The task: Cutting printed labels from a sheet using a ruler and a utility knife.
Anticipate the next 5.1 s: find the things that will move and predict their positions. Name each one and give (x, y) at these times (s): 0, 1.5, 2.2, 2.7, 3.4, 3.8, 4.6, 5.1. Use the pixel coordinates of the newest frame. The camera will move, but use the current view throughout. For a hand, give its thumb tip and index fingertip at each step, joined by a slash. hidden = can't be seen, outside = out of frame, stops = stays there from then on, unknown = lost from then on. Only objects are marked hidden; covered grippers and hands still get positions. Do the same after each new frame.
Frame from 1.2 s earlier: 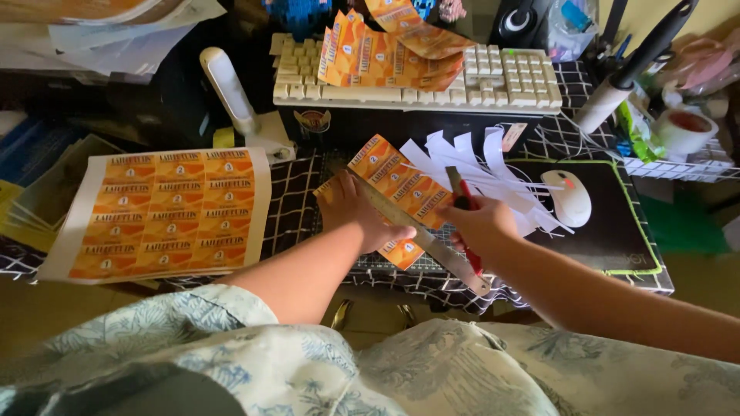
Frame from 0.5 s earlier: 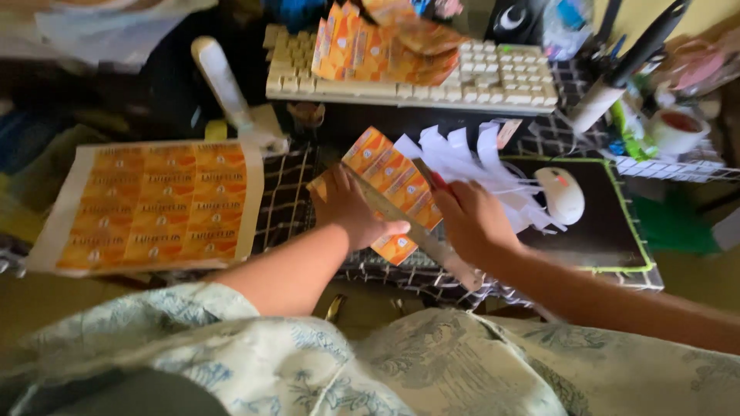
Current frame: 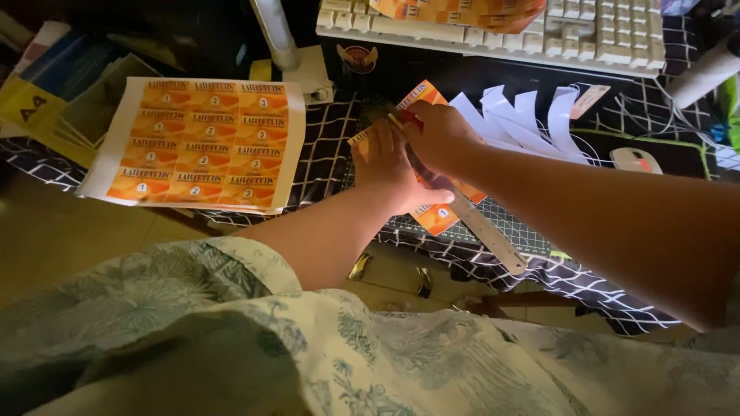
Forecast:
red utility knife: (407, 119) (538, 251) (536, 249) (533, 247) (528, 246) (493, 172) (401, 123) (468, 197)
orange label strip numbered 2: (429, 102) (460, 137) stops
orange label strip numbered 1: (427, 209) (417, 202) (418, 197) (418, 196) (413, 194) (417, 207) stops
left hand: (453, 194)/(402, 127) (445, 210)/(394, 148) (450, 203)/(397, 145) (452, 206)/(395, 146) (450, 203)/(392, 142) (451, 202)/(392, 131) (437, 198)/(394, 127) (446, 196)/(390, 133)
right hand: (407, 128)/(406, 114) (509, 289)/(535, 258) (511, 284)/(536, 261) (508, 280)/(533, 258) (506, 277)/(527, 256) (481, 183)/(483, 167) (401, 131)/(401, 118) (466, 203)/(461, 200)

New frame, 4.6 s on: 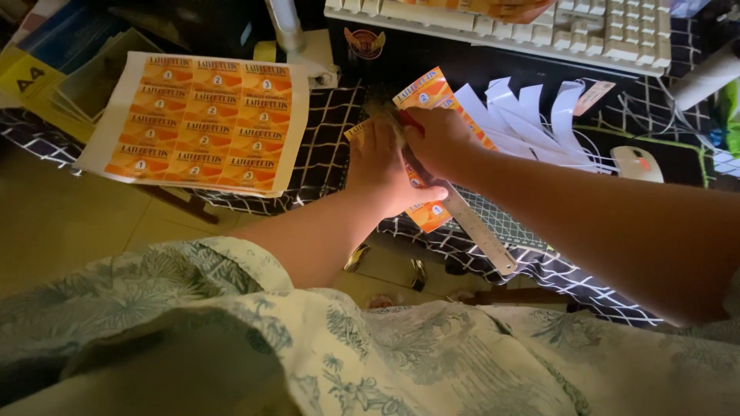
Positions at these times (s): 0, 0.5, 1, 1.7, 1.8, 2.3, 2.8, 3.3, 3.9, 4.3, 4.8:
red utility knife: (406, 120) (472, 194) (521, 242) (497, 174) (488, 175) (507, 91) (480, 6) outside (627, 177) (536, 216) (487, 227)
metal ruler: (445, 194) (444, 192) (451, 195) (448, 197) (447, 197) (451, 209) (448, 206) (449, 212) (459, 221) (450, 218) (446, 211)
orange label strip numbered 1: (420, 205) (426, 200) (433, 195) (426, 172) (424, 173) (432, 183) (430, 180) (431, 184) (442, 193) stops
left hand: (440, 196)/(399, 124) (449, 194)/(395, 130) (457, 196)/(397, 129) (422, 177)/(388, 134) (427, 173)/(400, 133) (432, 189)/(411, 156) (426, 192)/(404, 144) (426, 196)/(406, 147) (414, 155)/(409, 118) (389, 136)/(395, 120) (400, 129)/(391, 134)
right hand: (406, 128)/(406, 116) (470, 200)/(464, 197) (520, 254)/(509, 227) (478, 202)/(496, 188) (476, 205)/(493, 192) (485, 119)/(493, 118) (470, 52)/(476, 30) (618, 20)/outside (585, 200)/(603, 202) (514, 237)/(533, 244) (471, 257)/(469, 216)

